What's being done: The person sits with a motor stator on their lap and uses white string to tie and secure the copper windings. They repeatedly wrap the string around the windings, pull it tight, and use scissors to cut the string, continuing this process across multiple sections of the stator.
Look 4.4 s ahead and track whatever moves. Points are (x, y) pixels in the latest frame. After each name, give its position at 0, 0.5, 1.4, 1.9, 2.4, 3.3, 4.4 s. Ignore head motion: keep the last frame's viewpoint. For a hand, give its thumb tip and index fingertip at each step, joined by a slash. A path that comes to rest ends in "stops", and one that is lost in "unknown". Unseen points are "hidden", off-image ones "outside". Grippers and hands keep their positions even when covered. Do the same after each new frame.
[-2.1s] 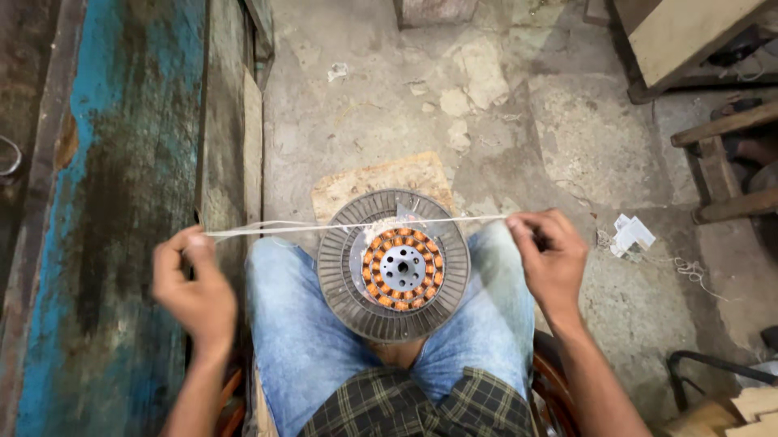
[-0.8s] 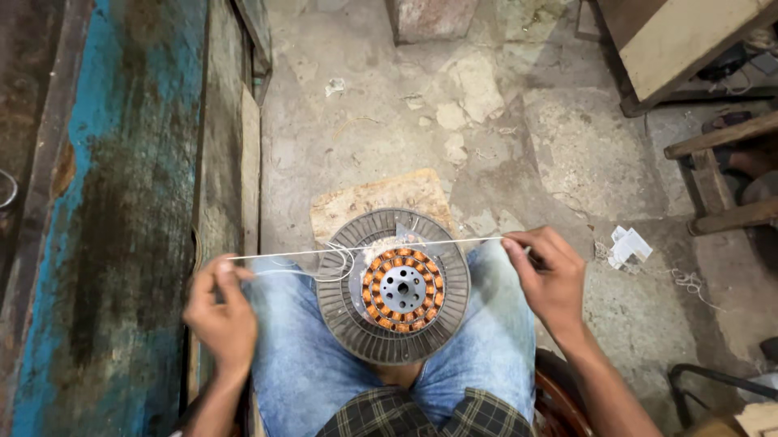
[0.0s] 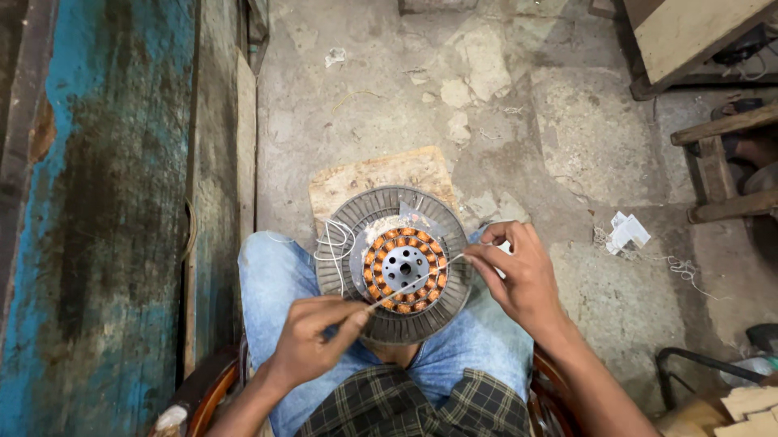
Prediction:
white string: (389, 296) (368, 330) (346, 268) (341, 266) (337, 266) stops
left hand: (360, 319)/(365, 310) (429, 401)/(426, 389) (399, 337)/(400, 329) (399, 338)/(399, 327) (387, 322)/(386, 319) (396, 320)/(391, 304) (387, 319)/(383, 313)
right hand: (471, 262)/(471, 250) (468, 258)/(462, 250) (420, 334)/(413, 318) (409, 337)/(406, 324) (438, 309)/(434, 298) (438, 285)/(439, 282) (418, 267)/(421, 262)

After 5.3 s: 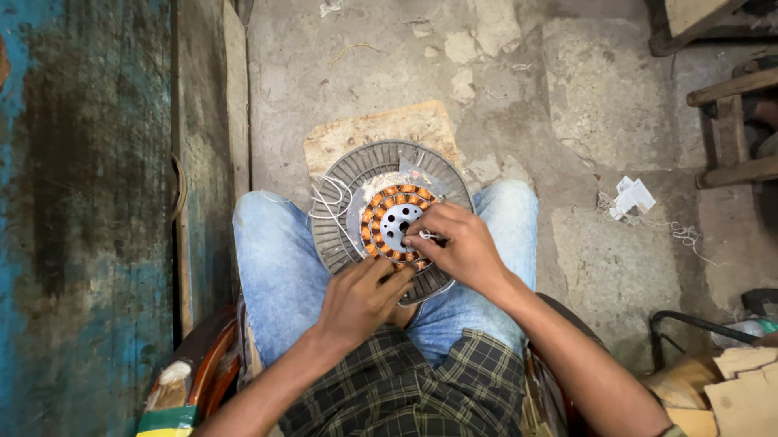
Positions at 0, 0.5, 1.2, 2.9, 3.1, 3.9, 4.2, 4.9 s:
white string: (338, 218) (335, 213) (338, 242) (507, 243) (441, 256) (467, 242) (424, 262) (439, 296)
left hand: (407, 288)/(408, 269) (407, 311)/(408, 282) (405, 334)/(412, 335) (382, 289)/(381, 281) (388, 288)/(384, 282) (385, 289)/(380, 286) (386, 292)/(381, 288) (386, 290)/(386, 283)
right hand: (409, 242)/(414, 233) (389, 333)/(377, 318) (428, 316)/(412, 300) (692, 213)/(727, 193) (460, 277)/(475, 246) (550, 233)/(563, 208) (435, 271)/(447, 262) (451, 309)/(467, 301)

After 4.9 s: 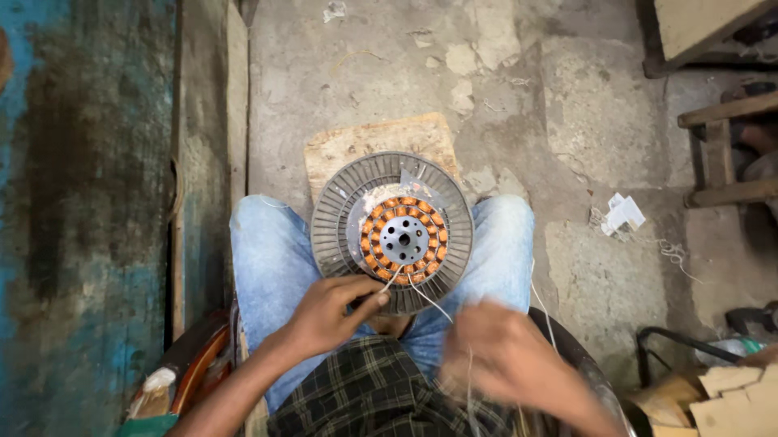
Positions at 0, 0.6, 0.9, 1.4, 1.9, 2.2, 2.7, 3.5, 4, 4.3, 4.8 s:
white string: (438, 308) (410, 355) (425, 366) (429, 343) (397, 307) (417, 313) (447, 382) (458, 382) (460, 407) (469, 394) (469, 392)

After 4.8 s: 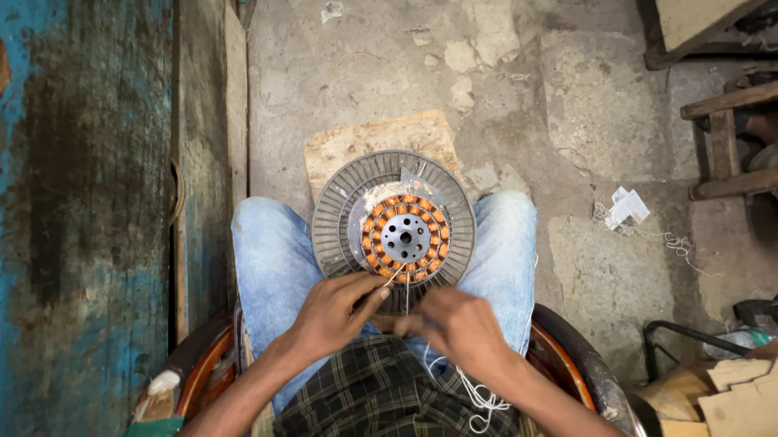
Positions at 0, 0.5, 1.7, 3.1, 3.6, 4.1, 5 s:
left hand: (386, 293)/(386, 280) (380, 280)/(378, 269) (393, 256)/(405, 240) (397, 277)/(395, 274) (400, 286)/(395, 278) (403, 286)/(398, 277) (392, 276)/(391, 264)
right hand: (405, 338)/(417, 321) (405, 357)/(410, 348) (408, 299)/(424, 295) (415, 279)/(413, 274) (411, 278)/(406, 267) (412, 276)/(415, 264) (414, 245)/(417, 238)

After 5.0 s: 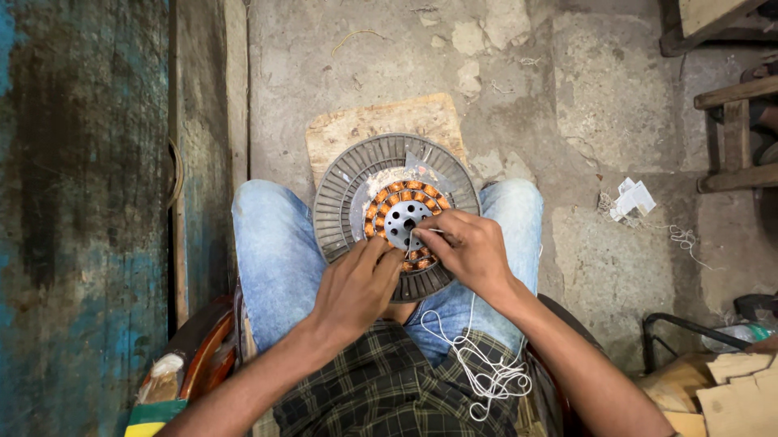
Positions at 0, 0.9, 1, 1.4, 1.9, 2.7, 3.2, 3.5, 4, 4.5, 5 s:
left hand: (396, 265)/(396, 253) (389, 287)/(400, 260) (389, 285)/(400, 260) (389, 282)/(399, 257) (390, 277)/(392, 264) (389, 284)/(394, 264) (394, 286)/(399, 260) (406, 302)/(403, 266) (389, 269)/(390, 264) (408, 281)/(403, 251) (385, 273)/(397, 256)
right hand: (420, 234)/(423, 227) (407, 223)/(416, 220) (407, 222)/(416, 220) (421, 244)/(413, 214) (418, 258)/(423, 249) (422, 278)/(422, 273) (408, 242)/(424, 236) (409, 239)/(429, 232) (427, 263)/(436, 262) (428, 266)/(429, 258) (426, 254)/(430, 246)

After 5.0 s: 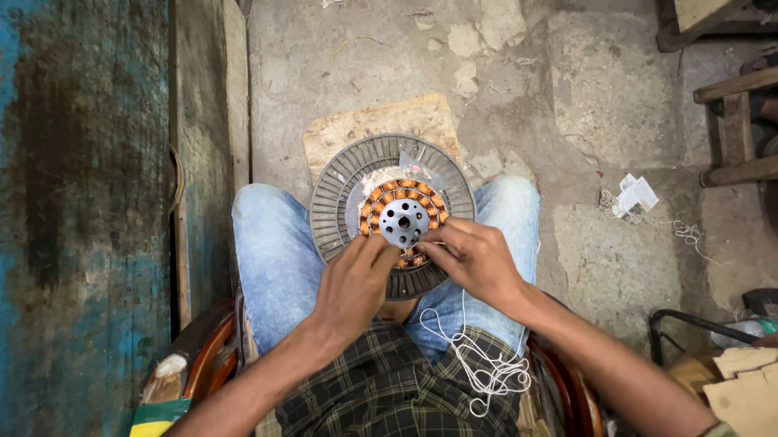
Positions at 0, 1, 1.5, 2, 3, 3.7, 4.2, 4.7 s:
left hand: (383, 268)/(393, 252) (389, 257)/(386, 257) (390, 275)/(388, 271) (391, 262)/(385, 256) (388, 274)/(395, 255) (397, 262)/(390, 258) (395, 277)/(397, 267) (398, 268)/(392, 262)
right hand: (422, 249)/(425, 241) (423, 250)/(425, 241) (405, 233)/(417, 230) (421, 238)/(425, 231) (414, 234)/(421, 231) (428, 252)/(431, 246) (407, 232)/(415, 229) (407, 239)/(414, 231)

